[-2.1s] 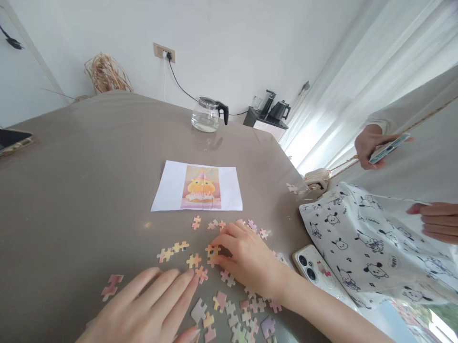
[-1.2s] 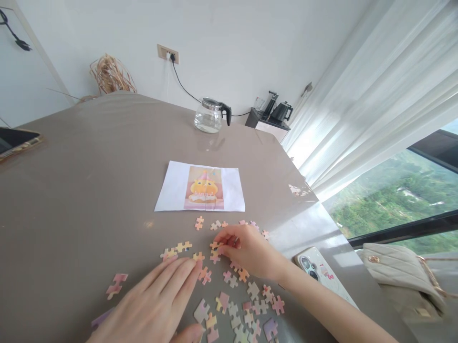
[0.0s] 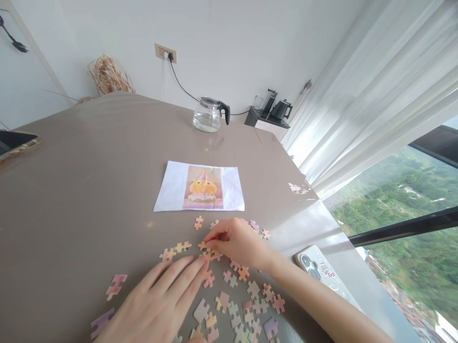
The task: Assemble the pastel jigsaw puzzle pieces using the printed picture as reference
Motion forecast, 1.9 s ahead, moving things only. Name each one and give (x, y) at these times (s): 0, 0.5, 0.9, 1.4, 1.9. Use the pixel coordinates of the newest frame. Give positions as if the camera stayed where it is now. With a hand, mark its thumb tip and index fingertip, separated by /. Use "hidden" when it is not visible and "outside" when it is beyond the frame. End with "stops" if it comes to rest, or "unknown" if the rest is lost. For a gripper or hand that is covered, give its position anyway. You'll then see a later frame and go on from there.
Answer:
yellow-orange puzzle piece: (204, 245) (203, 245) (205, 243) (207, 243) (218, 239)
left hand: (209, 337)/(208, 272) outside/(209, 272) outside/(209, 273) outside/(207, 270) (207, 333)/(203, 255)
right hand: (210, 244)/(203, 248) (212, 245)/(202, 248) (213, 239)/(204, 244) (212, 234)/(203, 249) (226, 235)/(216, 239)

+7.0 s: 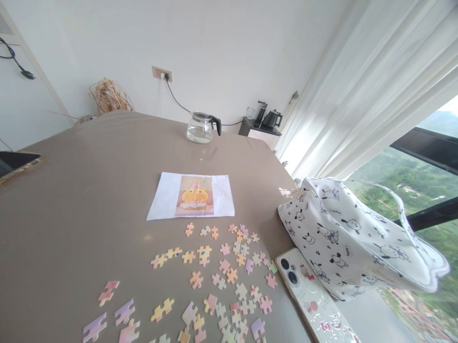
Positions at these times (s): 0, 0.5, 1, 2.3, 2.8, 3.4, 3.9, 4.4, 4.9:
pink-orange puzzle piece: (190, 230) (190, 230) (189, 230) (187, 230) (187, 282) (185, 290) (174, 299) (179, 297) (173, 296)

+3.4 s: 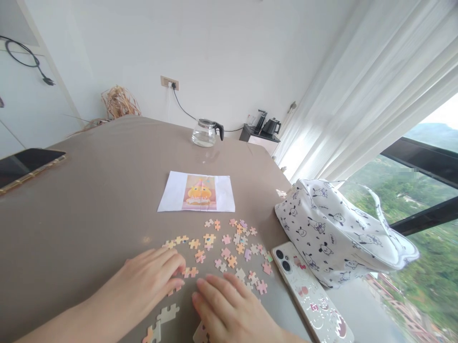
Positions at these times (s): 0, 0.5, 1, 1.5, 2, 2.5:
pink-orange puzzle piece: (190, 272) (182, 278) (186, 276) (182, 273) stops
salmon-pink puzzle piece: (200, 256) (200, 256) (200, 257) (203, 263) (196, 272) (196, 271)
left hand: (174, 274)/(175, 279) (159, 298)/(158, 308) (173, 305)/(188, 279) (173, 296)/(185, 277) (172, 338)/(186, 282) outside/(188, 280)
right hand: (189, 340)/(188, 303) (188, 320)/(190, 272) (211, 254)/(197, 250) (213, 266)/(207, 260) (201, 271)/(201, 272) (202, 270)/(201, 271)

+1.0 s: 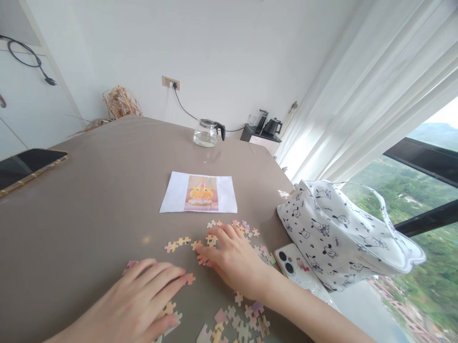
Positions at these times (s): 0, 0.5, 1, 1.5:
salmon-pink puzzle piece: (203, 259) (206, 265) (199, 274) (199, 273)
left hand: (175, 307)/(190, 281) (175, 298)/(187, 279) (175, 341)/(189, 283) outside/(191, 282)
right hand: (213, 256)/(199, 251) (215, 268)/(209, 261) (204, 273)/(203, 274) (204, 272)/(204, 273)

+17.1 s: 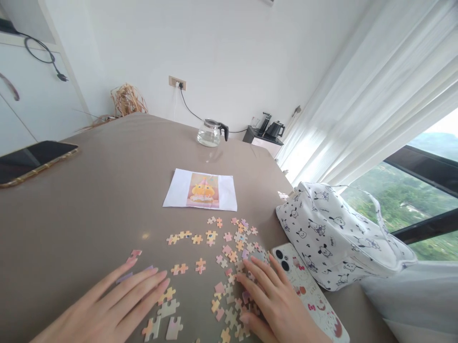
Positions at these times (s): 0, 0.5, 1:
right hand: (244, 309)/(236, 277) (249, 289)/(243, 262) (231, 303)/(224, 263)

